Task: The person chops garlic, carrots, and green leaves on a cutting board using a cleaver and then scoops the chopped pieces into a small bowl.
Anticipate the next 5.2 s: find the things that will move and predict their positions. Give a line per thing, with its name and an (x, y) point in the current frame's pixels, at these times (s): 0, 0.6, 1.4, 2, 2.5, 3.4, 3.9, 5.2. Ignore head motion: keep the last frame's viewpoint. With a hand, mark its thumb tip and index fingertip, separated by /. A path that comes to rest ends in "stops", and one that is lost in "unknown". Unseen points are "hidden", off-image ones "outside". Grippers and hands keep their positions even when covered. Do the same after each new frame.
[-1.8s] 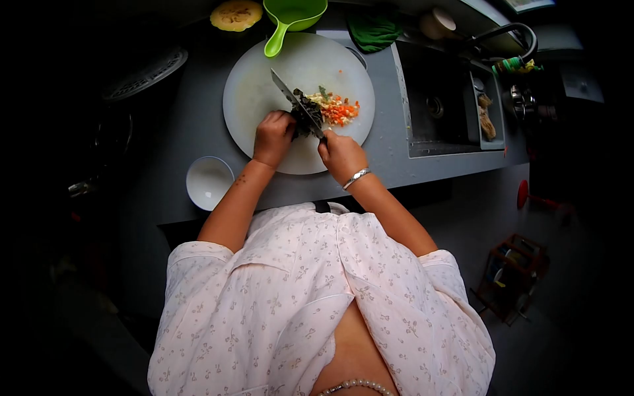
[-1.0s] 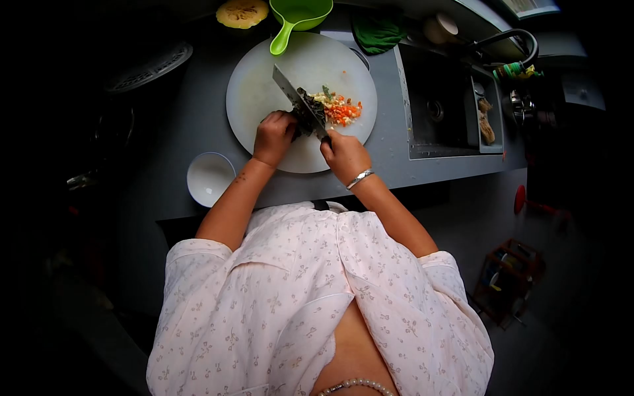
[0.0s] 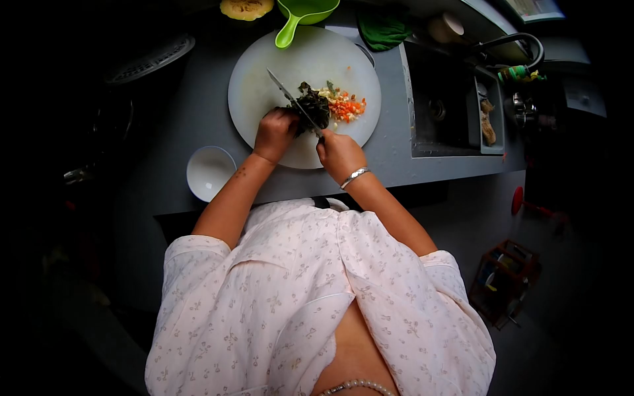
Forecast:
steel cleaver: (296, 103) (296, 98) (292, 100) (331, 85) (348, 80) (354, 84) (361, 87) (351, 93)
bunch of dark green leaves: (309, 109) (306, 109) (305, 110) (307, 111) (320, 104) stops
left hand: (294, 122)/(297, 118) (293, 129)/(300, 119) (296, 133)/(298, 124) (289, 125)/(290, 121) (318, 113)/(318, 103) (303, 99)/(310, 87) (326, 114)/(324, 101) (318, 114)/(322, 107)
right hand: (320, 143)/(323, 140) (321, 137)/(322, 131) (316, 139)/(318, 136) (351, 128)/(348, 123) (370, 122)/(367, 119) (374, 127)/(371, 125) (381, 127)/(377, 125) (368, 134)/(366, 132)

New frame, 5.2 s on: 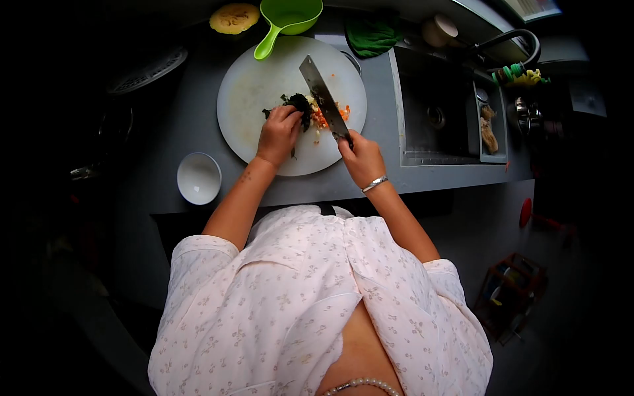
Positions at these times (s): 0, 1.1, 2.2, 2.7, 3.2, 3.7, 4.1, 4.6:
steel cleaver: (326, 100) (308, 96) (303, 93) (294, 100) (294, 94) (285, 98) (289, 96) (286, 105)
right hand: (343, 141)/(343, 139) (322, 133)/(325, 133) (319, 128)/(321, 126) (312, 140)/(317, 140) (314, 134)/(317, 130) (305, 137)/(311, 137) (310, 133)/(313, 131) (306, 138)/(310, 137)

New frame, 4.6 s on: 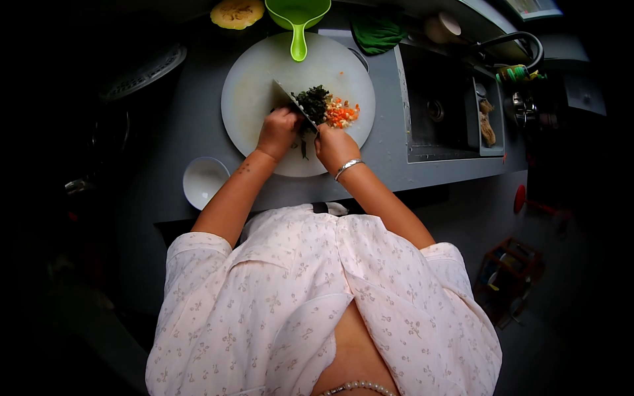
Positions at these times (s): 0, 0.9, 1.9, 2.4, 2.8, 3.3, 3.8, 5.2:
left hand: (297, 121)/(301, 118) (295, 121)/(298, 117) (291, 127)/(298, 122) (290, 125)/(294, 121) (288, 134)/(297, 125) (288, 128)/(289, 124) (291, 131)/(289, 123) (276, 129)/(278, 126)

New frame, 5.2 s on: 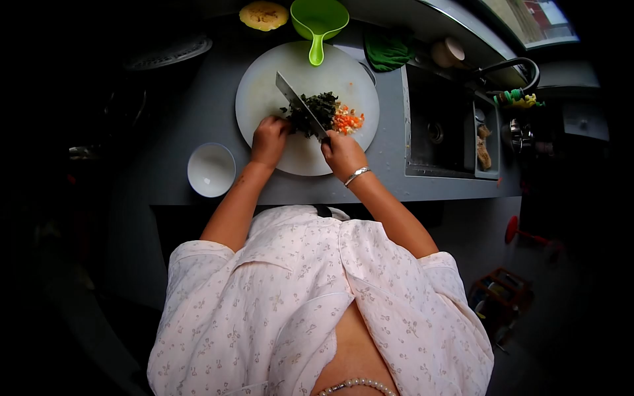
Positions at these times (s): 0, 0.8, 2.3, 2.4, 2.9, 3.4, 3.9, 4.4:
steel cleaver: (301, 106) (298, 106) (304, 114) (306, 115) (323, 114) (324, 121) (328, 120) (335, 127)
left hand: (286, 127)/(287, 124) (286, 126)/(287, 123) (255, 85)/(257, 82) (256, 88)/(259, 87) (275, 93)/(274, 96) (268, 105)/(268, 106) (277, 100)/(277, 103) (289, 107)/(289, 110)
right hand: (325, 143)/(327, 141) (317, 144)/(320, 142) (345, 128)/(348, 128) (352, 117)/(356, 118) (351, 109)/(354, 107) (355, 112)/(357, 110) (359, 111)/(361, 110) (362, 118)/(363, 117)

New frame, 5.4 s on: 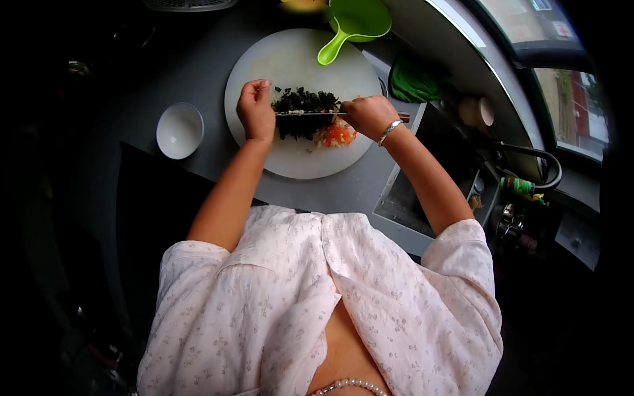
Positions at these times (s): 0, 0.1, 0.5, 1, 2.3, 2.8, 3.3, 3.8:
steel cleaver: (313, 114) (316, 116) (310, 119) (314, 113) (307, 118) (307, 113) (310, 99) (311, 102)
left hand: (266, 82)/(268, 84) (273, 83)/(273, 85) (268, 80)/(269, 84) (268, 74)/(270, 79) (268, 78)/(270, 82) (269, 68)/(270, 73) (271, 54)/(273, 58) (275, 53)/(279, 56)

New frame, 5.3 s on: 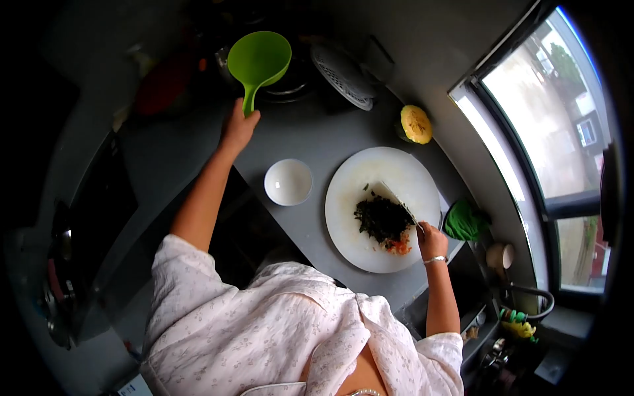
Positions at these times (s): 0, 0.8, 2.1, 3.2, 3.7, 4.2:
steel cleaver: (401, 206) (393, 223) (394, 221) (384, 231) (400, 231) (396, 231)
green plastic water ladle: (259, 62) (290, 82) stops
left hand: (256, 110)/(249, 101) (301, 112)/(298, 100) (389, 170)/(386, 172) (388, 177)/(386, 178) (419, 178)/(416, 178) (421, 187)/(419, 187)
right hand: (419, 228)/(421, 226) (419, 247)/(416, 243) (412, 246)/(413, 247) (401, 259)/(400, 258) (403, 256)/(406, 260) (394, 258)/(396, 260)

